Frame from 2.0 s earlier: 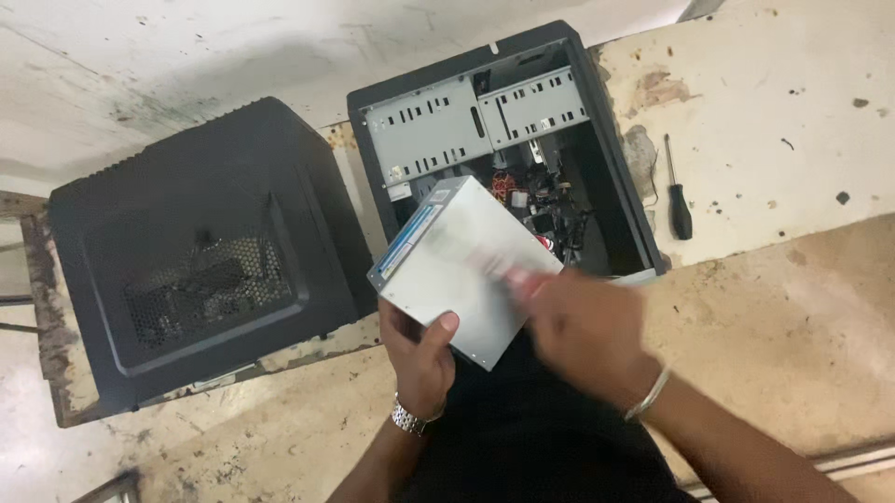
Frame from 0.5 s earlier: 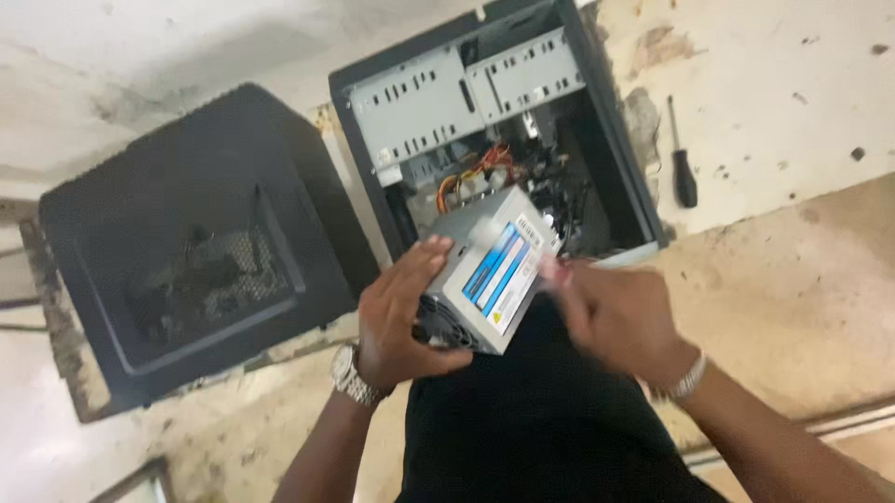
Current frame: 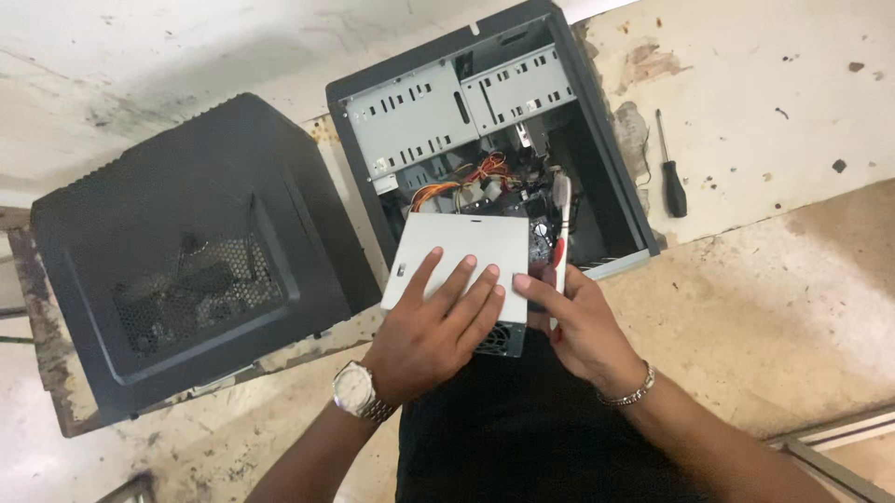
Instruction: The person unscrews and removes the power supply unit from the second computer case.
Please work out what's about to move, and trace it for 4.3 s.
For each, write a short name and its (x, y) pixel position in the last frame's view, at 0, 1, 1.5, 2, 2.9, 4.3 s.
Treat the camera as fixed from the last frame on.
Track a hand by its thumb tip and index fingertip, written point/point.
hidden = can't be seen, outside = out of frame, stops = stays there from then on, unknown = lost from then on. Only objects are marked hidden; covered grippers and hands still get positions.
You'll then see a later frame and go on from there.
silver power supply unit: (461, 277) (475, 252) (487, 253) (482, 256) (422, 221) (430, 249)
red and white toothbrush: (561, 249) (494, 281) (519, 276) (703, 72) (759, 125) (738, 164)
left hand: (482, 331)/(507, 299) (468, 297)/(396, 230) (475, 306)/(403, 233) (461, 304)/(400, 239) (363, 272)/(394, 242) (384, 296)/(431, 269)
right hand: (508, 277)/(514, 268) (522, 300)/(539, 296) (554, 292)/(567, 304) (714, 99)/(720, 103) (710, 143)/(714, 128) (448, 198)/(447, 158)

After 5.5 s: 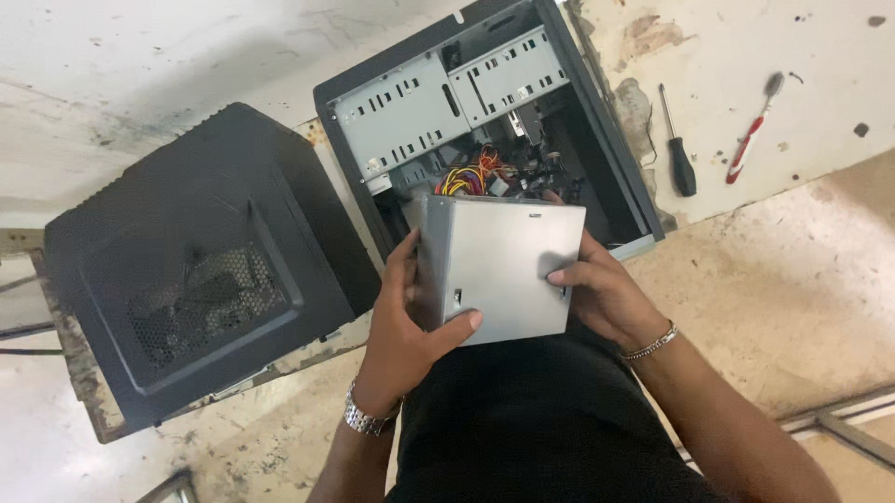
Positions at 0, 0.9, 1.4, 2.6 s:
silver power supply unit: (499, 268) (430, 236) (426, 256) (442, 283)
left hand: (486, 322)/(416, 233) (370, 289)/(367, 247) (384, 284)/(377, 245) (448, 239)/(428, 202)
right hand: (549, 286)/(550, 201) (422, 250)/(435, 170) (403, 286)/(413, 216) (446, 255)/(428, 225)

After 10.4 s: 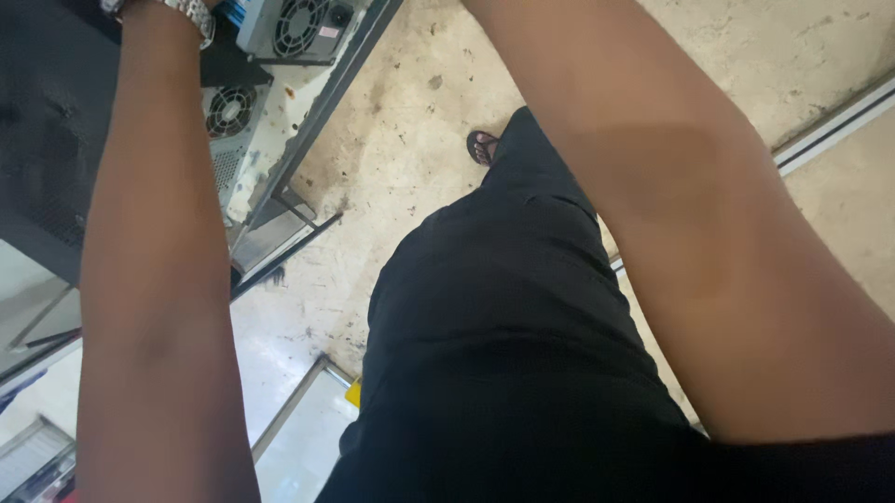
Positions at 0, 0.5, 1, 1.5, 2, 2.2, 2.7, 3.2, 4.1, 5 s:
silver power supply unit: hidden hidden (286, 2) outside stops
black-handled screwdriver: hidden hidden hidden outside outside outside outside outside outside (334, 8)

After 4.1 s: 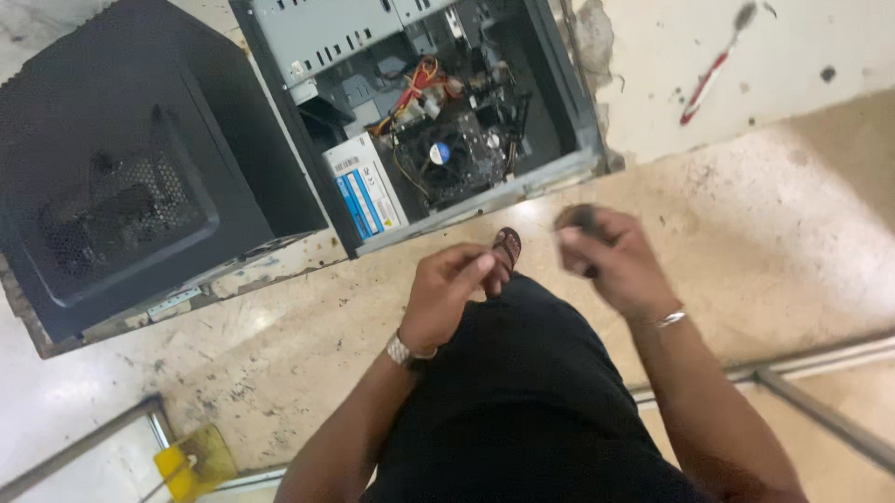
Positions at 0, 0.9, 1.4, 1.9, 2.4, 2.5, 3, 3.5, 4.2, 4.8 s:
black-handled screwdriver: (583, 224) (441, 343) (449, 352) (440, 314) (452, 339) (451, 342) (458, 351) (449, 328) (440, 304) (444, 306)
left hand: (489, 262)/(498, 262) (394, 270)/(403, 266) (407, 283)/(415, 277) (407, 254)/(418, 249) (367, 228)/(362, 192) (396, 179)/(362, 153) (400, 156)/(372, 161) (395, 143)/(369, 144) (398, 138)/(367, 149) (409, 169)/(372, 139)
right hand: (566, 232)/(563, 235) (441, 372)/(441, 343) (450, 374)/(444, 355) (437, 337)/(439, 321) (450, 362)/(451, 342) (447, 367)/(450, 343) (456, 374)/(454, 357) (447, 352)/(444, 338) (438, 327)/(440, 310) (448, 321)/(447, 328)

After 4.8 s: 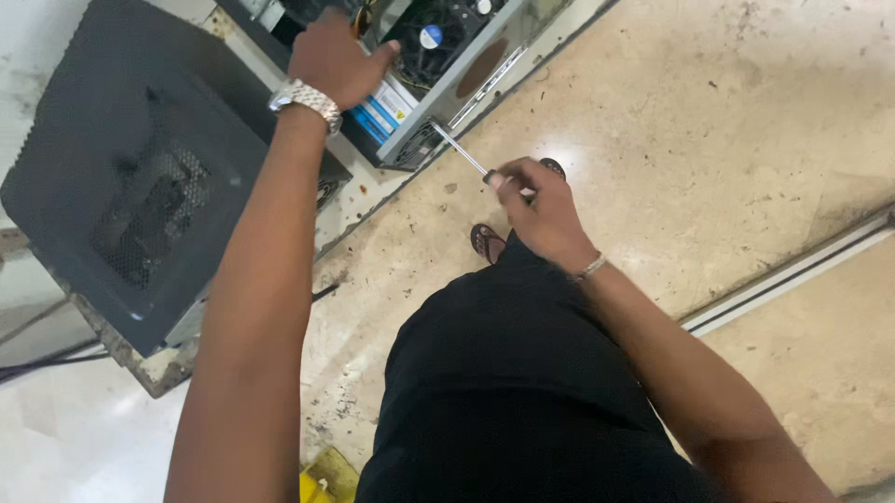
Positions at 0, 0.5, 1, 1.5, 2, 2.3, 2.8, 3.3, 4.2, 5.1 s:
silver power supply unit: (380, 109) (385, 107) (386, 114) (384, 110) (385, 106) (387, 105) (386, 105) (386, 103) (364, 89) (364, 89)
black-handled screwdriver: (488, 176) (484, 179) (478, 178) (479, 180) (478, 179) (485, 175) (480, 168) (470, 172) (722, 43) outside
left hand: (402, 50)/(355, 36) (388, 44)/(344, 7) (382, 46)/(340, 13) (382, 50)/(338, 16) (383, 51)/(341, 21) (388, 41)/(341, 25) (384, 36)/(344, 32) (386, 33)/(341, 16) (321, 116)/(308, 109) (549, 132)/(551, 131)
right hand: (498, 186)/(500, 202) (492, 186)/(492, 214) (482, 198)/(494, 210) (491, 196)/(490, 206) (487, 179)/(485, 202) (495, 177)/(494, 203) (479, 187)/(498, 205) (474, 184)/(495, 212) (689, 63)/(706, 76) outside

